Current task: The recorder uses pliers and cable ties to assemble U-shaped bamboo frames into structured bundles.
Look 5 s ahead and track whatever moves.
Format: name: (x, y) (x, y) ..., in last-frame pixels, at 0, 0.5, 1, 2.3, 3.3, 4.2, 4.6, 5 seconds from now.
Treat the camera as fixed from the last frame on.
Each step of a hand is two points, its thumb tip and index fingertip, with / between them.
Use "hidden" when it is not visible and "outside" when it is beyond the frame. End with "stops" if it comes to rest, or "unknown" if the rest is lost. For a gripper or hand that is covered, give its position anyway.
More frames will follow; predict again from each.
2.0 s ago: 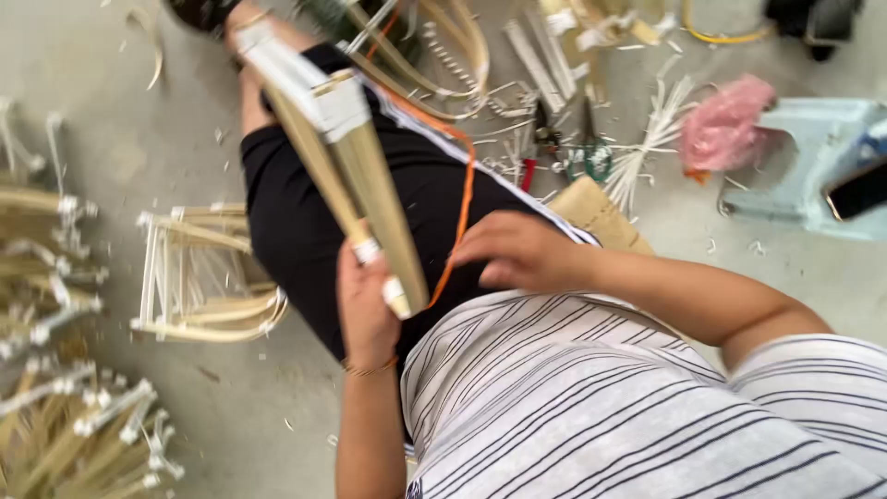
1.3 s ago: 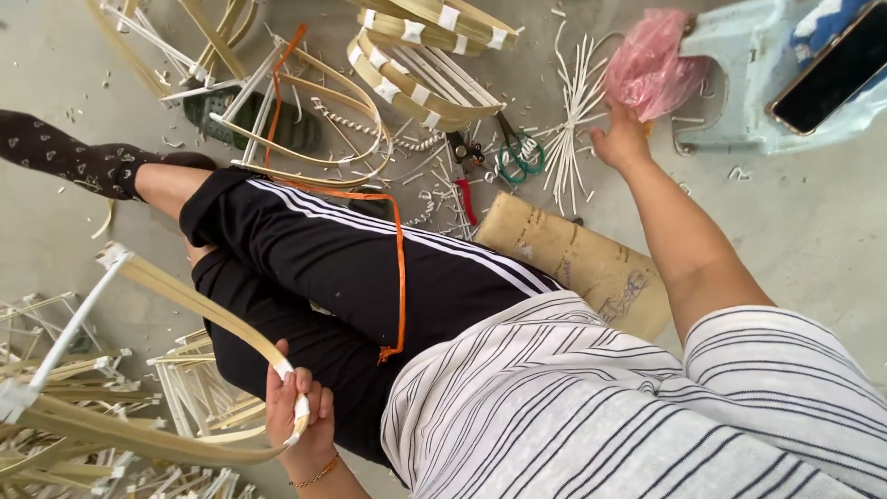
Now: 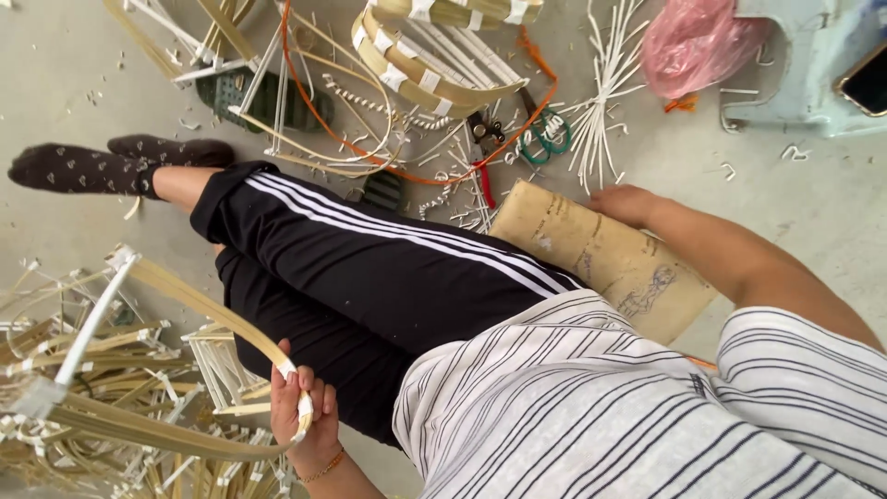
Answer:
U-shaped bamboo frame with white crossbar: (164, 367) (215, 356) (344, 229) (343, 280) (350, 259) (255, 316) (291, 287) (331, 259)
gray work glove with red cuff: hidden (607, 121) (367, 283) (333, 318) (269, 255) outside (577, 23) (577, 23)
left hand: (288, 378)/(284, 345) (310, 373)/(308, 340) (374, 317)/(371, 293) (360, 369)/(342, 338) (367, 376)/(359, 338) (322, 371)/(312, 345) (325, 365)/(313, 356) (329, 371)/(319, 358)
right hand: (599, 221)/(592, 215) (614, 140)/(621, 117) (362, 296)/(351, 264) (333, 328)/(315, 307) (236, 300)/(225, 231) (670, 22)/(705, 3) (347, 311)/(313, 261) (345, 281)/(329, 268)

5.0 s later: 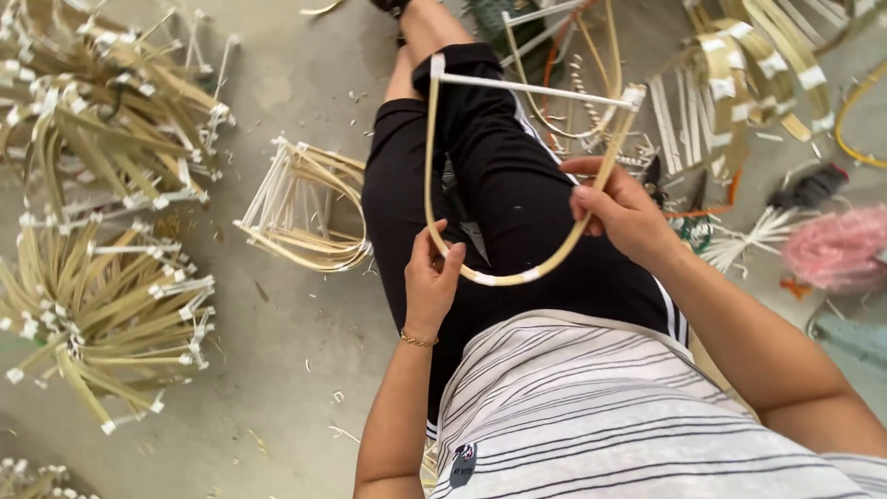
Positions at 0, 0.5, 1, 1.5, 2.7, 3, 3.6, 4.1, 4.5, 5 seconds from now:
U-shaped bamboo frame with white crossbar: (524, 169) (281, 211) (311, 234) (295, 206) stops
U-shaped bamboo frame with white crossbar: (565, 69) (565, 69) (576, 82) (467, 168) (457, 236) (432, 276) (373, 305) (375, 314) (371, 338) (405, 354)
red-handled pruning shears: (653, 183) (653, 183) (653, 183) (653, 183) (653, 183) (653, 183) (653, 183) (653, 183) (655, 158) (542, 227)
orange cord: (696, 212) (696, 212) (696, 212) (696, 212) (696, 212) (696, 212) (696, 212) (696, 212) (528, 82) (450, 219)
left hand: (454, 244)/(443, 228) (261, 263)/(278, 263) (294, 276)/(280, 286) (436, 226)/(411, 191) (401, 278)/(385, 239) (343, 247)/(385, 219) (448, 202)/(454, 203) (438, 221)/(446, 220) (428, 234)/(439, 233) (422, 261)/(435, 248)
right hand: (581, 190)/(565, 171) (572, 150)/(569, 134) (573, 161)/(571, 155) (585, 251)/(558, 215) (531, 208)/(510, 181) (497, 225)/(470, 207) (698, 141)/(722, 122) (649, 202)/(658, 197) (693, 154)/(687, 133) (566, 258)/(559, 195)

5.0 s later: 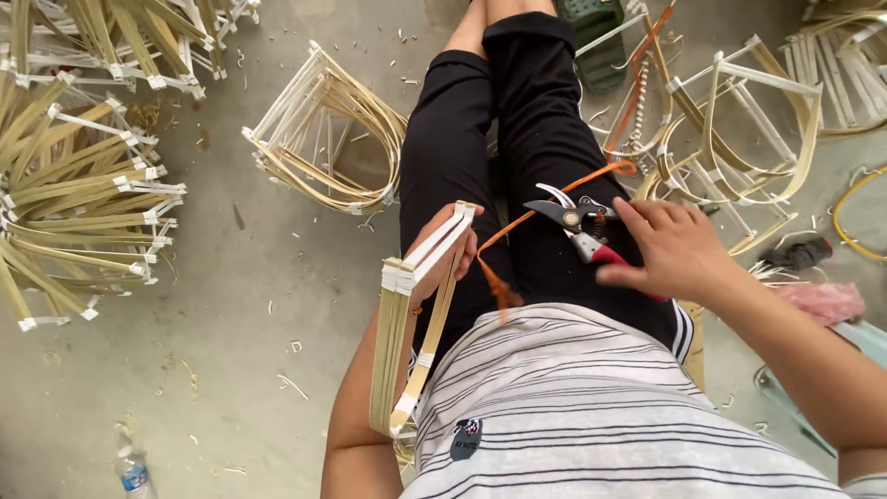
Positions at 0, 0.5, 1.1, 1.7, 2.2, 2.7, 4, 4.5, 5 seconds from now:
U-shaped bamboo frame with white crossbar: (419, 312) (449, 340) (497, 373) (475, 372) (472, 365) (463, 352) (329, 127) stops
U-shaped bamboo frame with white crossbar: (762, 128) (762, 128) (762, 128) (762, 128) (762, 128) (762, 128) (762, 128) (711, 80) (557, 134)
red-handled pruning shears: (589, 229) (686, 226) (570, 285) (578, 266) (571, 265) (559, 249) (722, 276) stops
left hand: (466, 224)/(481, 216) (494, 251)/(504, 213) (511, 254)/(527, 212) (510, 247)/(521, 247) (512, 247)/(524, 248) (505, 241)/(520, 239) (394, 160)/(384, 142) (503, 192)/(503, 170) (522, 170)/(528, 150)
right hand: (602, 266)/(617, 203) (680, 279)/(657, 246) (590, 321)/(580, 303) (602, 316)/(559, 241) (600, 316)/(559, 243) (580, 288)/(566, 256) (764, 255)/(806, 242) (681, 189)/(669, 185) (686, 269)/(644, 296)

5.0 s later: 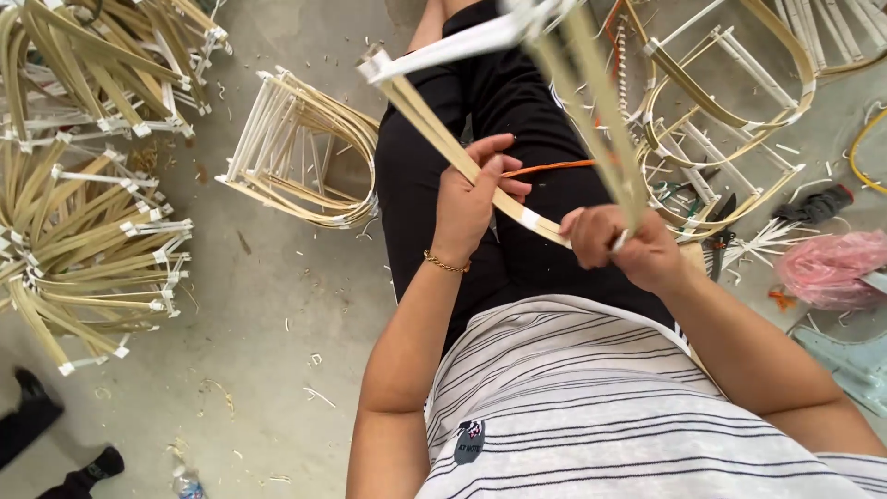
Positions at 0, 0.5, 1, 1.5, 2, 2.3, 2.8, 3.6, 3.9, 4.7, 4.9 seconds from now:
U-shaped bamboo frame with white crossbar: (520, 118) (576, 118) (542, 149) (504, 172) (307, 151) (323, 155) (312, 153) (312, 153) (312, 153) hidden hidden
U-shaped bamboo frame with white crossbar: (728, 62) (728, 62) (728, 62) (728, 62) (728, 62) (735, 118) (536, 132) (488, 172) (280, 121) (289, 163) (289, 163)
U-shaped bamboo frame with white crossbar: hidden hidden hidden hidden hidden hidden (713, 106) (713, 106) (713, 106) (519, 149) (505, 174)
left hand: (499, 159)/(504, 138) (491, 187)/(465, 138) (456, 176)/(453, 135) (437, 171)/(437, 145) (270, 183)/(269, 182) (333, 203)/(286, 187) (486, 183)/(493, 156) (445, 192)/(450, 172) (273, 187)/(282, 175) (469, 177)/(434, 149) (458, 177)/(444, 172)
right hand: (665, 236)/(631, 269) (646, 153)/(637, 115) (618, 179)/(605, 144) (593, 221)/(581, 178) (710, 130)/(729, 101) (713, 155)/(728, 141) (656, 230)/(628, 247) (607, 247)/(594, 184) (715, 136)/(723, 122) (564, 261)/(522, 253) (566, 282)/(520, 276)

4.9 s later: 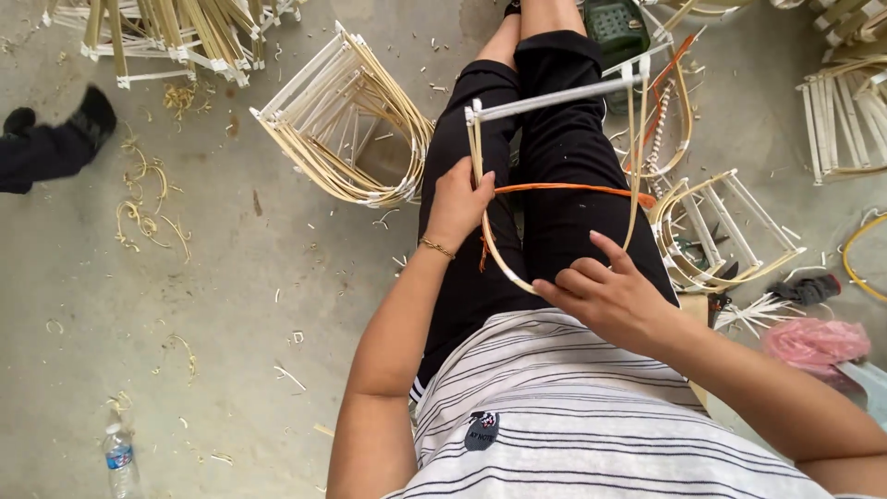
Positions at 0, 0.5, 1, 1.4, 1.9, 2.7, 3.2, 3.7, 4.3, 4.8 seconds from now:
U-shaped bamboo frame with white crossbar: (557, 180) (577, 222) (567, 216) (551, 187) (580, 148) (359, 126) (363, 116) (363, 116) (363, 116) hidden
U-shaped bamboo frame with white crossbar: (728, 229) (728, 229) (728, 229) (728, 229) (728, 229) (740, 247) (553, 172) (525, 203) (617, 189) (345, 120)
left hand: (496, 177)/(482, 168) (496, 206)/(489, 170) (495, 211)/(478, 174) (442, 117)/(470, 111) (418, 114)/(452, 73) (330, 167)/(292, 147) (499, 186)/(480, 159) (468, 181)/(475, 153) (523, 247)/(510, 173) (310, 149)/(299, 124)
right hand: (579, 300)/(537, 283) (672, 208)/(652, 209) (643, 211)/(636, 172) (635, 223)/(611, 187) (703, 210)/(662, 169) (694, 259)/(698, 267) (555, 304)/(527, 277) (600, 293)/(600, 268) (638, 212)/(625, 198) (667, 266)/(669, 268)

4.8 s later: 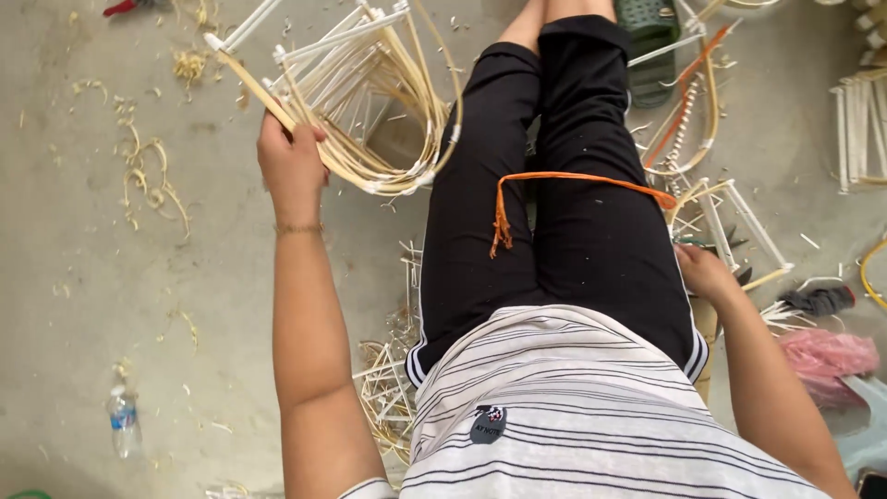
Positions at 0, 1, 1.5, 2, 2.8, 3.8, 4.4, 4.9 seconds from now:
U-shaped bamboo frame with white crossbar: (728, 238) (510, 153) (559, 171) (680, 164) (362, 68) (362, 68) (362, 68) hidden
U-shaped bamboo frame with white crossbar: hidden hidden (753, 223) (753, 223) (720, 217) (609, 164) (621, 164) (339, 67)
left hand: (302, 121)/(289, 94) (474, 142)/(482, 110) (483, 166)/(492, 137) (570, 233)/(566, 183) (368, 140)/(347, 119) (462, 137)/(499, 158) (487, 191)/(472, 159) (293, 114)/(223, 90)
right hand: (671, 247)/(673, 248) (674, 270)/(705, 139) (628, 281)/(628, 187) (666, 160)/(666, 121) (723, 215)/(710, 214) (649, 242)/(637, 202) (657, 193)/(641, 153) (691, 181)/(696, 161)

